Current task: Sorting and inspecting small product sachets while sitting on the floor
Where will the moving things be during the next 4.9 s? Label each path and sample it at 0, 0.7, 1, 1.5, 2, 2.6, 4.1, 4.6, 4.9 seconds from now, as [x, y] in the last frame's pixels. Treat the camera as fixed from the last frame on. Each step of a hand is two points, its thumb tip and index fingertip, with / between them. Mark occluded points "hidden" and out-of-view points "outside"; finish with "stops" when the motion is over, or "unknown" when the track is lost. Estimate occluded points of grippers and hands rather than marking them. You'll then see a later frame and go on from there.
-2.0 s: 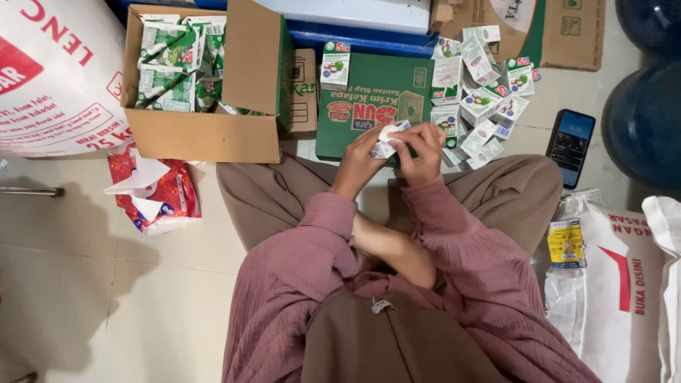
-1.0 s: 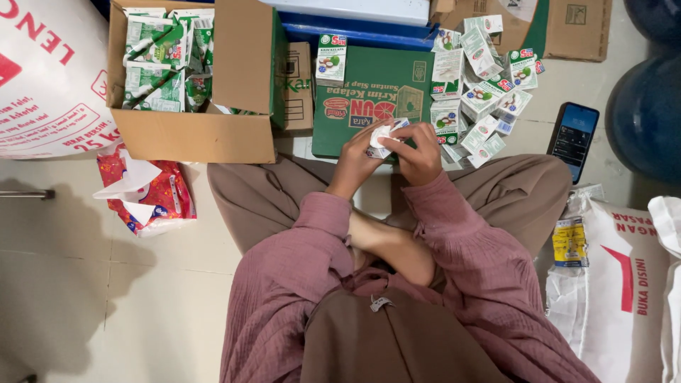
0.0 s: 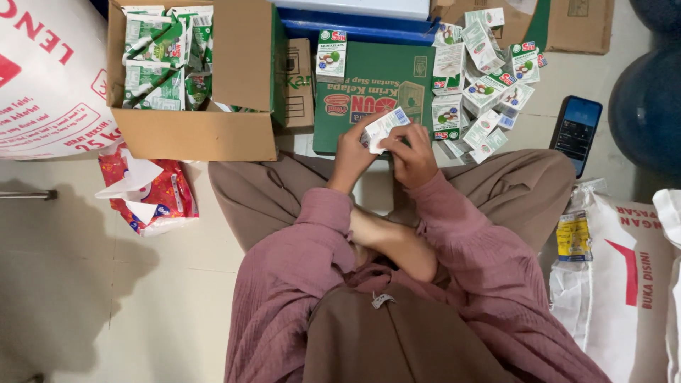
crumpled white tissue: [381, 146] [384, 145] [390, 122] [408, 111] [408, 115] [417, 112] [422, 123] [426, 110] [412, 123]
left hand: [389, 144]/[386, 114] [392, 146]/[391, 117] [395, 144]/[389, 117] [397, 144]/[394, 117] [397, 145]/[395, 119] [397, 147]/[400, 122] [402, 147]/[392, 110] [403, 150]/[389, 101] [400, 152]/[386, 111]
right hand: [390, 141]/[379, 146] [394, 137]/[384, 144] [400, 122]/[390, 126] [410, 119]/[407, 117] [411, 122]/[407, 119] [416, 120]/[416, 116] [420, 127]/[422, 121] [432, 115]/[425, 112] [411, 130]/[410, 127]

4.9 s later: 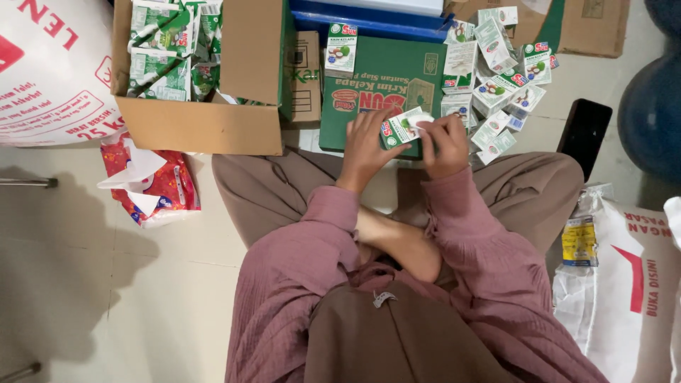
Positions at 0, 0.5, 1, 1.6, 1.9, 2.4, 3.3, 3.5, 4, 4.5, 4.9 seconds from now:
crumpled white tissue: [421, 120] [429, 113] [398, 136] [399, 124] [392, 118] [393, 116] [432, 106] [440, 110] [443, 112] [427, 126] [401, 127]
left hand: [407, 150]/[394, 108] [411, 163]/[403, 121] [403, 153]/[397, 108] [402, 152]/[389, 100] [402, 151]/[390, 98] [400, 151]/[393, 104] [405, 152]/[400, 110] stops
right hand: [420, 128]/[419, 125] [428, 122]/[428, 118] [398, 141]/[396, 138] [402, 131]/[399, 129] [401, 123]/[392, 126] [395, 123]/[392, 123] [430, 113]/[429, 111] [437, 118]/[436, 114] [437, 117]/[436, 120] [423, 124]/[425, 135] [401, 131]/[402, 131]

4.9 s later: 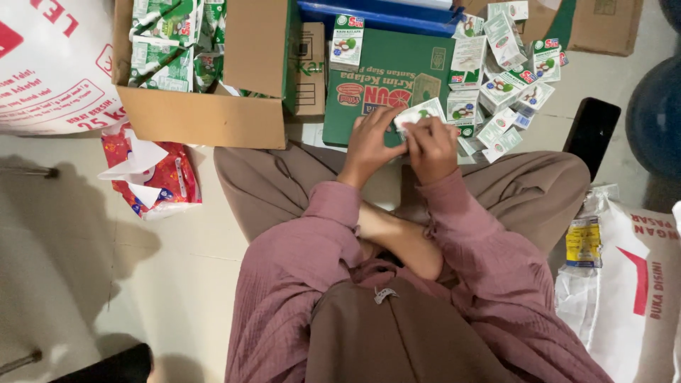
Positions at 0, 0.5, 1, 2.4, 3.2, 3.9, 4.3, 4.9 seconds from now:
crumpled white tissue: [406, 122] [402, 122] [398, 133] [411, 101] [413, 124] [418, 131] [432, 99] [398, 120]
left hand: [408, 147]/[406, 108] [409, 146]/[403, 109] [404, 150]/[390, 95] [410, 152]/[401, 100] [412, 155]/[404, 106] [409, 153]/[405, 107] [409, 151]/[406, 107] [403, 149]/[400, 115]
right hand: [406, 126]/[407, 126] [403, 127]/[401, 126] [400, 137]/[397, 139] [411, 106]/[413, 104] [409, 124]/[414, 131] [415, 127]/[416, 126] [427, 113]/[428, 111] [395, 126]/[397, 128]

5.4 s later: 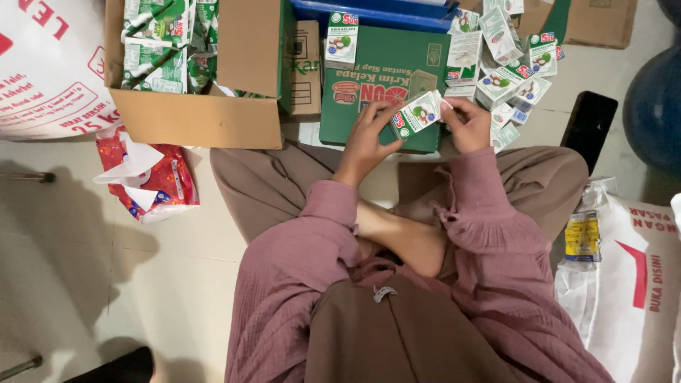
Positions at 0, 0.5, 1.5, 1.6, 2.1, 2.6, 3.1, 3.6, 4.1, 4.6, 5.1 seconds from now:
crumpled white tissue: [444, 103] [442, 100] [443, 103] [441, 96] [424, 96] [431, 102] [438, 104] [435, 105] [429, 110] [410, 113] [400, 113]
right hand: [442, 105]/[442, 100] [442, 106]/[443, 97] [447, 106]/[448, 100] [442, 104]/[443, 98] [431, 107]/[425, 101] [442, 107]/[424, 108] [449, 105]/[429, 110] [447, 108]/[427, 115] [438, 114]/[421, 117] [421, 120]/[405, 118] [408, 118]/[395, 118]

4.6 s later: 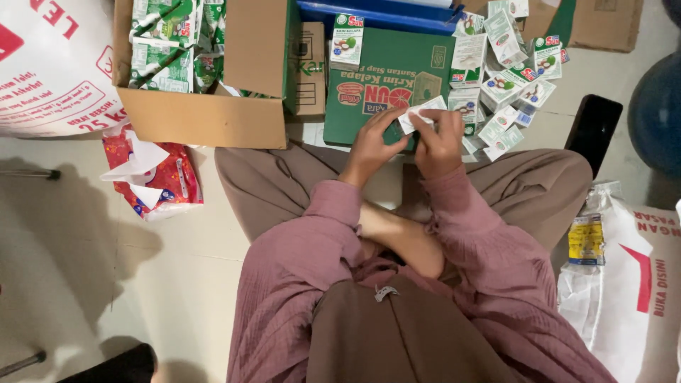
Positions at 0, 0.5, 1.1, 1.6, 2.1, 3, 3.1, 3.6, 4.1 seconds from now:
crumpled white tissue: [415, 115] [405, 115] [414, 131] [429, 117] [433, 98] [448, 107] [444, 108] [449, 104] [413, 112]
right hand: [426, 122]/[410, 120] [413, 120]/[401, 120] [430, 128]/[410, 136] [441, 118]/[423, 127] [441, 104]/[427, 105] [457, 112]/[449, 106] [450, 115]/[433, 109] [454, 115]/[444, 106] [419, 116]/[412, 113]

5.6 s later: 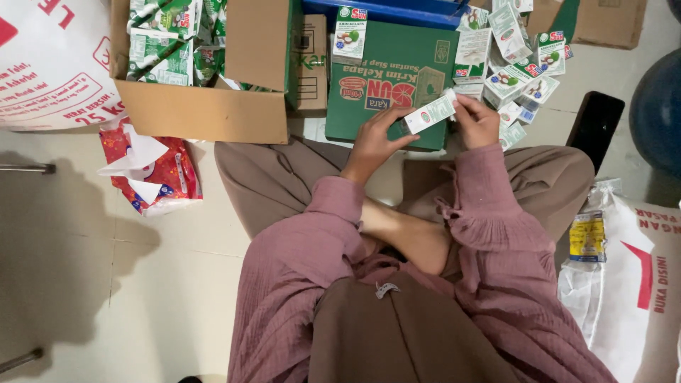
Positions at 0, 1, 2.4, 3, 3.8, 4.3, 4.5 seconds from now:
small green and white coconut cream carton: [430, 113] [414, 96] [412, 109] [418, 111] [411, 103] stops
crumpled white tissue: [453, 101] [444, 109] [405, 119] [458, 99] [402, 125] [401, 126] [419, 110]
left hand: [417, 137]/[416, 110] [407, 124]/[393, 98] [403, 127]/[403, 103] [402, 128]/[407, 102] [402, 133]/[392, 85] [404, 136]/[397, 96] [409, 135]/[399, 97]
right hand: [453, 104]/[454, 95] [453, 112]/[453, 104] [418, 122]/[405, 120] [467, 105]/[456, 103] [416, 125]/[403, 127] [417, 126]/[401, 130] [433, 112]/[416, 114]

